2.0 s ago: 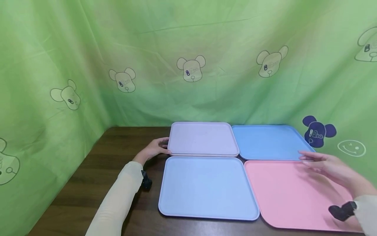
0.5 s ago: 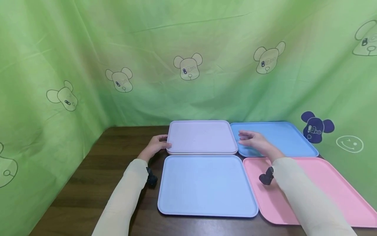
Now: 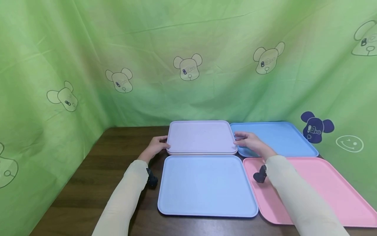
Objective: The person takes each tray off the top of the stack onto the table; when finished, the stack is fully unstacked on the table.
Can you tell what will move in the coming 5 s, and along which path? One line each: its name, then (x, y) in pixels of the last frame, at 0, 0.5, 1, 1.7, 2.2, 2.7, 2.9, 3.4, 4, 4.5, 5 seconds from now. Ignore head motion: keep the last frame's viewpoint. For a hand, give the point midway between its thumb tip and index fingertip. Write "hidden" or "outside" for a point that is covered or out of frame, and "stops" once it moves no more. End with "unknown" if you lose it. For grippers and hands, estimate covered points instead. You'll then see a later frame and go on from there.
light purple tray: (201, 136) (201, 136) (197, 135) (195, 134) (191, 133) (182, 134) (176, 134) (162, 132) (138, 135) (130, 141) (131, 144)
left hand: (179, 141) (178, 140) (175, 137) (173, 136) (169, 135) (159, 136) (153, 136) (138, 136) (111, 143) (101, 148) (104, 149)

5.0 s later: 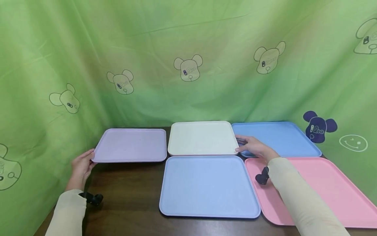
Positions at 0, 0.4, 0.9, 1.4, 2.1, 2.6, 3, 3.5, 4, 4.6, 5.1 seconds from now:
light purple tray: (132, 145) (134, 144) (135, 144) (137, 142) stops
left hand: (105, 151) (108, 152) (113, 154) (116, 155) (118, 153) (117, 154) (117, 152) (125, 143) (152, 138) (175, 136) (180, 135)

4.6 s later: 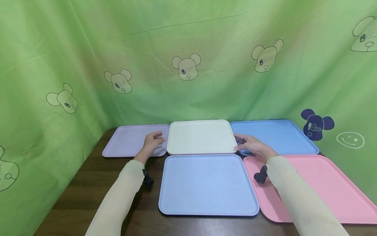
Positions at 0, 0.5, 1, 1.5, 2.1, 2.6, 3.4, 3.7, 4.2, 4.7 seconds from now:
white tray: (201, 136) (201, 136) (202, 137) (202, 137) (201, 137) (201, 136) (197, 134) (191, 134) (173, 133) (157, 139)
left hand: (173, 135) (178, 134) (180, 135) (181, 137) (179, 137) (179, 135) (175, 131) (168, 130) (150, 131) (131, 139)

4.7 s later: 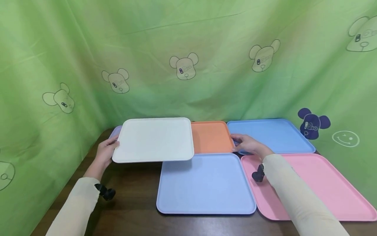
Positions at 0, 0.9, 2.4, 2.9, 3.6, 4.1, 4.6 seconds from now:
white tray: (155, 139) (118, 164) (115, 183) stops
left hand: (129, 138) (91, 162) (93, 180) stops

